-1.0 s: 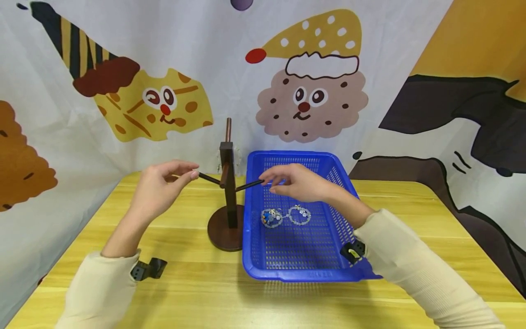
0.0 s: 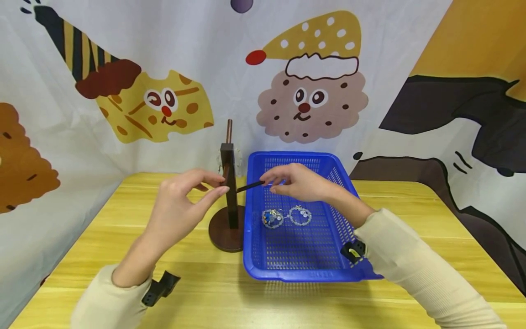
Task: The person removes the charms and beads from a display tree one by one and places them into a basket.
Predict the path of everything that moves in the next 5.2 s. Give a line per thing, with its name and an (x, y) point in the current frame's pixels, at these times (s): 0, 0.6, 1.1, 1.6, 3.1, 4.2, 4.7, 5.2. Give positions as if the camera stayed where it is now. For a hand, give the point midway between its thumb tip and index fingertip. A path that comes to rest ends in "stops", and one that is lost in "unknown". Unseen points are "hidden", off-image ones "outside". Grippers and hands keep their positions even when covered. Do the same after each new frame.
clear bead bracelet with dangling charms: (237, 163) (237, 163) (237, 163) (237, 163) (239, 163) (242, 161) (247, 156) (253, 149)
left hand: (226, 187) (199, 176) (184, 168) stops
right hand: (266, 187) (262, 195) (250, 207) (249, 205) (242, 166) (248, 163) (255, 158) (265, 155)

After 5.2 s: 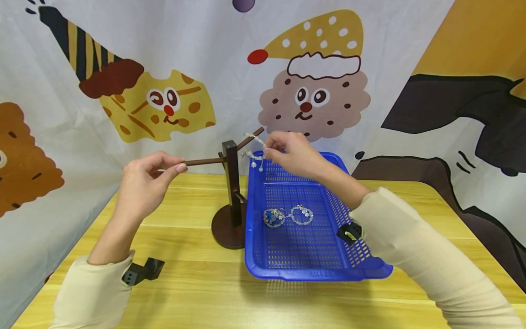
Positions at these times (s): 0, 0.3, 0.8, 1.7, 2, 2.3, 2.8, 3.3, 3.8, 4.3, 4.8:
clear bead bracelet with dangling charms: (255, 148) (259, 146) (265, 142) (274, 141) (283, 152) (285, 157) (286, 170) (288, 191) (286, 203) (283, 214) (283, 214)
right hand: (266, 154) (273, 153) (279, 148) (287, 142) (291, 145) (291, 148) (293, 164) (293, 185) (292, 196) (298, 185) (312, 173)

